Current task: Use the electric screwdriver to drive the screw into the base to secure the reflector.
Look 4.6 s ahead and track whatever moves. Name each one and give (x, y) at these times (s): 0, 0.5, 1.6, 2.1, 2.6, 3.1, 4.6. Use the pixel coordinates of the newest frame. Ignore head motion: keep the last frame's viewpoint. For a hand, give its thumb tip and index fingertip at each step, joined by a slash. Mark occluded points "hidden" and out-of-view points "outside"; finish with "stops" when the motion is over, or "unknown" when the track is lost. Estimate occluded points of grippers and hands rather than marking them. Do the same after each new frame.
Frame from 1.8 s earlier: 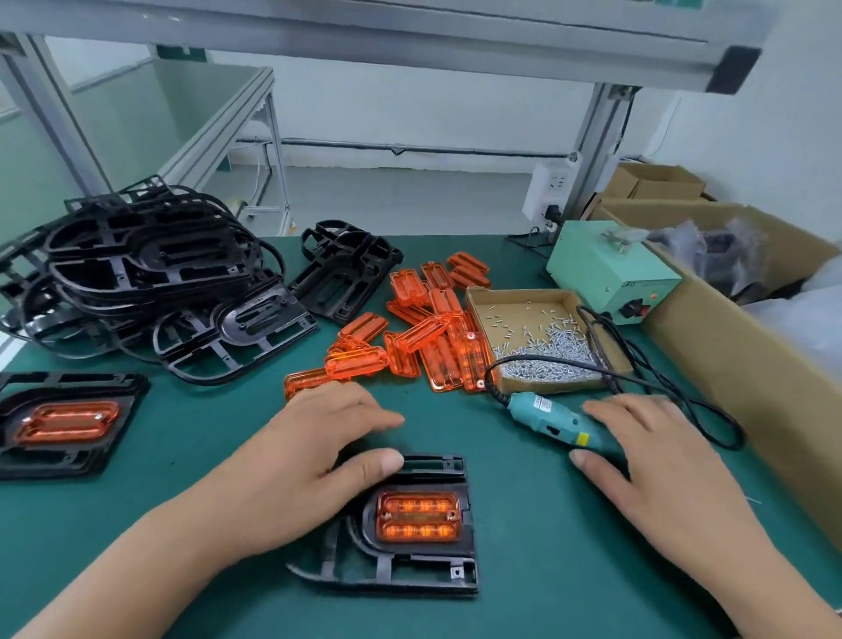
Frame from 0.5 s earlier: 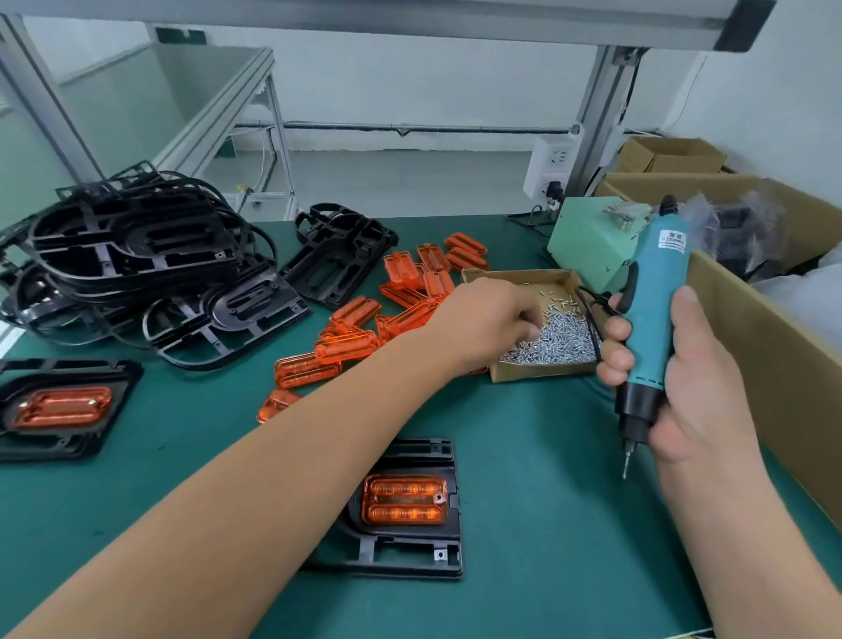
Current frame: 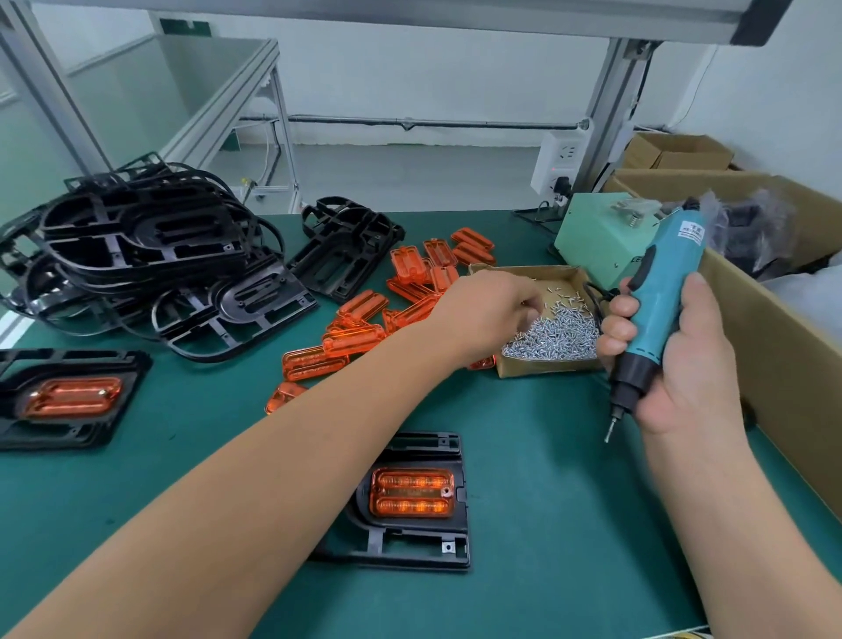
teal electric screwdriver: (655, 310) (644, 293) (547, 281) (550, 285) (551, 283) (541, 265) (448, 310)
small silver screw: hidden hidden (407, 356) (404, 359) (406, 359) (409, 373) (364, 481)
left hand: (525, 309)/(533, 313) (485, 308)/(496, 302) (393, 370)/(398, 378) (391, 364)/(404, 370) (393, 368)/(403, 372) (395, 383)/(400, 386) (386, 402)/(363, 413)
right hand: (678, 272)/(622, 284) (653, 243)/(621, 269) (536, 236)/(522, 254) (540, 239)/(524, 257) (532, 239)/(519, 259) (525, 243)/(511, 232) (390, 321)/(392, 318)

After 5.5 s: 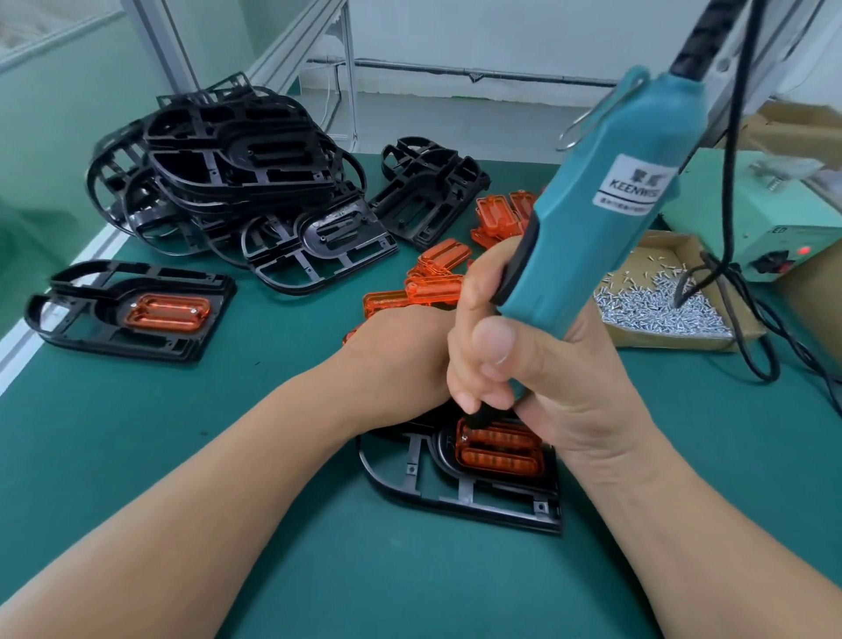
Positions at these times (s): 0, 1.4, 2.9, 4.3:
teal electric screwdriver: (579, 244) (478, 249) (711, 233) (565, 389)
black plastic base: (460, 464) (435, 468) (485, 466) (485, 466)
left hand: (459, 366)/(455, 377) (441, 365)/(448, 380) (493, 431)/(477, 434) (485, 419)/(492, 409)
right hand: (466, 324)/(459, 294) (383, 309)/(415, 276) (659, 199)/(648, 215) (547, 447)/(556, 414)

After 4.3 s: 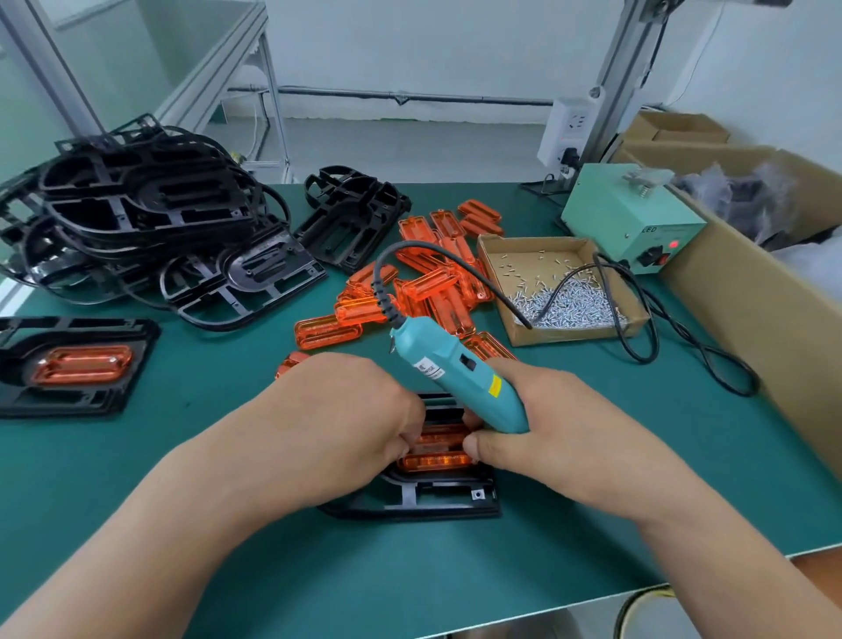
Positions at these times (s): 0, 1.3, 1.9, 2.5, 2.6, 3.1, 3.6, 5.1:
teal electric screwdriver: (480, 389) (496, 358) (510, 348) (502, 324) (500, 322) (494, 345) (450, 368) (605, 394)
orange reflector: (438, 448) (447, 428) (456, 407) (469, 394) (465, 386) (459, 419) (435, 439) (438, 445)
left hand: (415, 427)/(423, 417) (407, 417)/(420, 420) (412, 402)/(411, 414) (421, 392)/(421, 405) (418, 384)/(420, 397) (385, 318)/(388, 327) (383, 337)/(386, 361) (394, 340)/(396, 348)
right hand: (468, 444)/(477, 413) (473, 422)/(463, 385) (479, 395)/(472, 365) (484, 380)/(482, 354) (481, 370)/(485, 353) (476, 401)/(482, 376) (445, 411)/(464, 389) (599, 423)/(613, 364)

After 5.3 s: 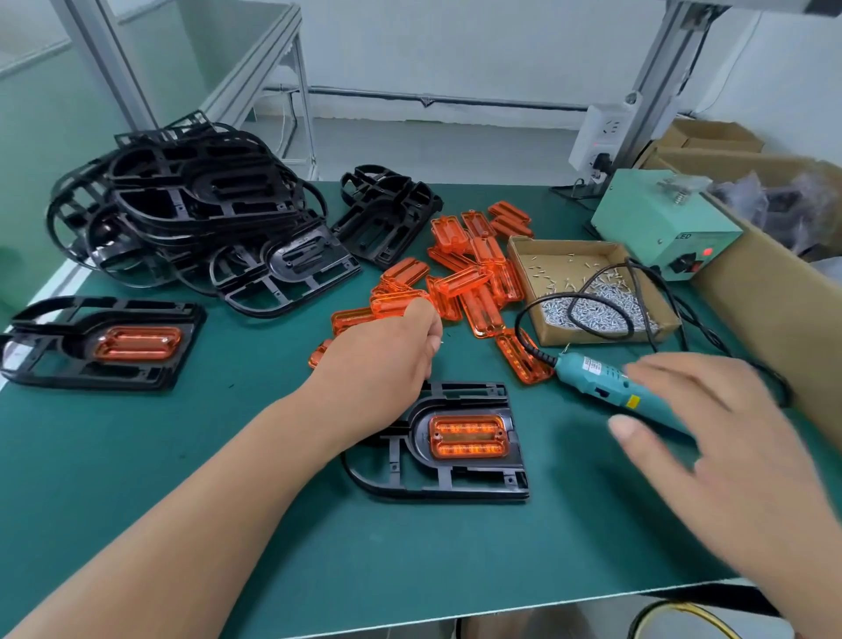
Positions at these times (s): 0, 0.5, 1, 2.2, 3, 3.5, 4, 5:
orange reflector: (468, 436) (468, 426) (450, 435) (465, 434) (465, 413) (467, 418) (481, 377) (462, 423)
black plastic base: (438, 445) (438, 445) (438, 445) (438, 444) (435, 428) (436, 431) (466, 393) (429, 437)
left hand: (432, 334)/(431, 339) (434, 334)/(430, 337) (422, 330)/(429, 331) (429, 329)/(454, 339) (420, 347)/(446, 357) (464, 411)/(455, 356) (463, 370)/(463, 332) (458, 406)/(451, 389)
right hand: (621, 413)/(629, 368) (454, 488)/(426, 435) (475, 488)/(447, 429) (468, 438)/(487, 376) (487, 404)/(491, 383) (485, 404)/(498, 397) (534, 381)/(534, 326) (479, 422)/(511, 404)

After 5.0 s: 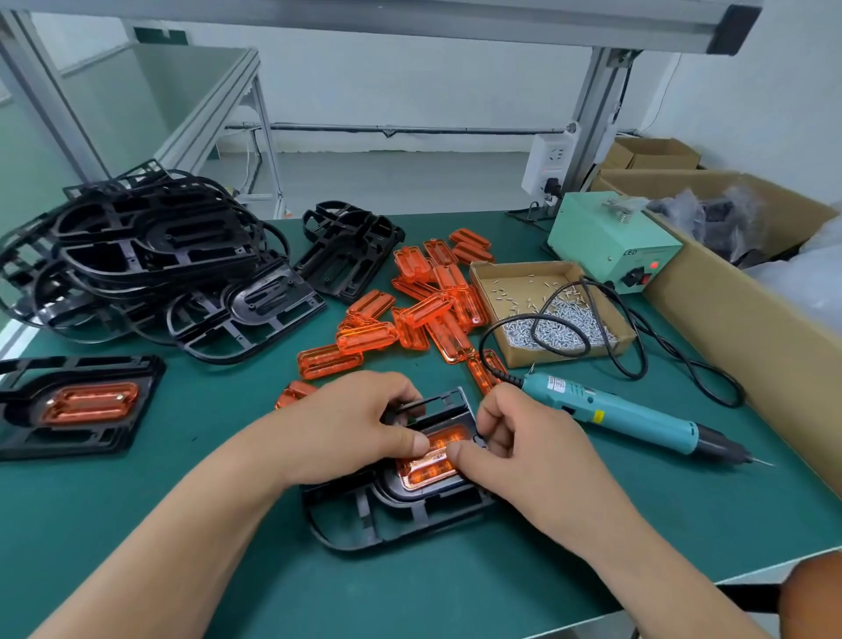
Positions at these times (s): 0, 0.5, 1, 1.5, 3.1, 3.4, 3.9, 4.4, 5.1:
teal electric screwdriver: (629, 419) (629, 419) (629, 419) (595, 401) (583, 295) (582, 298) (568, 310) (576, 315) (627, 315)
orange reflector: (435, 456) (444, 467) (451, 467) stops
black plastic base: (401, 474) (410, 477) (421, 477) stops
small silver screw: hidden hidden (373, 356) hidden (430, 360) (430, 362) (432, 358) (433, 361) (489, 445)
left hand: (429, 439)/(421, 422) (376, 385)/(400, 385) (367, 338)/(384, 338) (381, 335)/(397, 336) (418, 361)/(429, 371) (420, 360)/(429, 370) (419, 359)/(428, 358) (420, 351)/(439, 356) (443, 399)/(443, 394)
right hand: (450, 455)/(481, 432) (461, 461)/(491, 444) (492, 438)/(508, 432) (579, 423)/(590, 402) (563, 251)/(570, 265) (563, 254)/(569, 271) (582, 256)/(563, 273) (602, 279)/(574, 280) (595, 281)/(585, 300)

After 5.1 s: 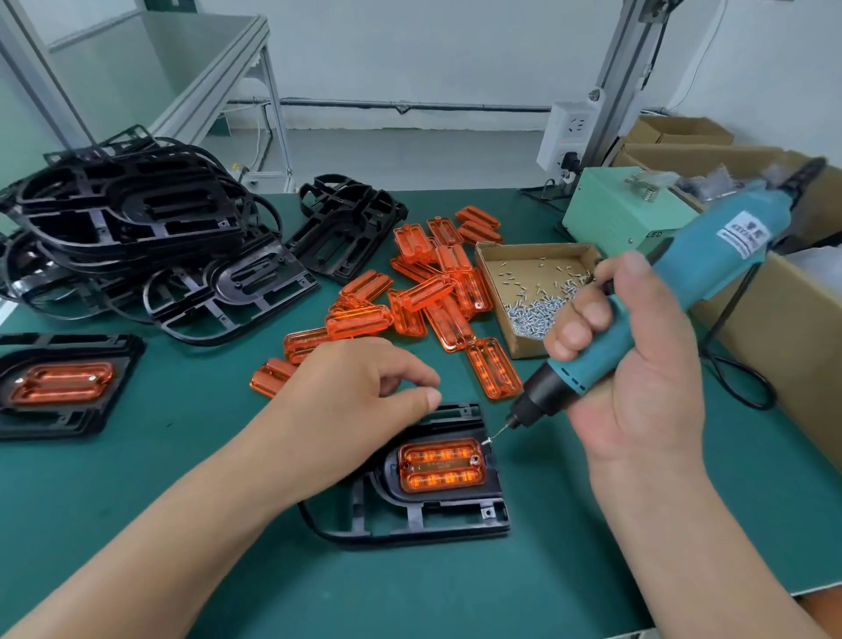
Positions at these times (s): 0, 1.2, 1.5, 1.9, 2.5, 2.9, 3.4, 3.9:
teal electric screwdriver: (651, 303) (550, 272) (493, 275) (530, 282) (607, 283) (603, 289) (611, 286) (613, 285)
small silver screw: (487, 441) (474, 459) stops
small silver screw: hidden hidden hidden hidden (383, 349) (437, 370) stops
left hand: (435, 392)/(436, 386) (459, 444)/(421, 410) (459, 440)/(429, 401) (460, 442)/(429, 403) (384, 366)/(407, 337) (421, 375)/(429, 370) (431, 379)/(438, 368) (433, 380)/(443, 367)
right hand: (614, 262)/(601, 284) (446, 304)/(458, 319) (408, 334)/(432, 346) (440, 334)/(425, 312) (587, 238)/(582, 250) (605, 235)/(592, 251) (616, 231)/(601, 243) (612, 231)/(596, 245)

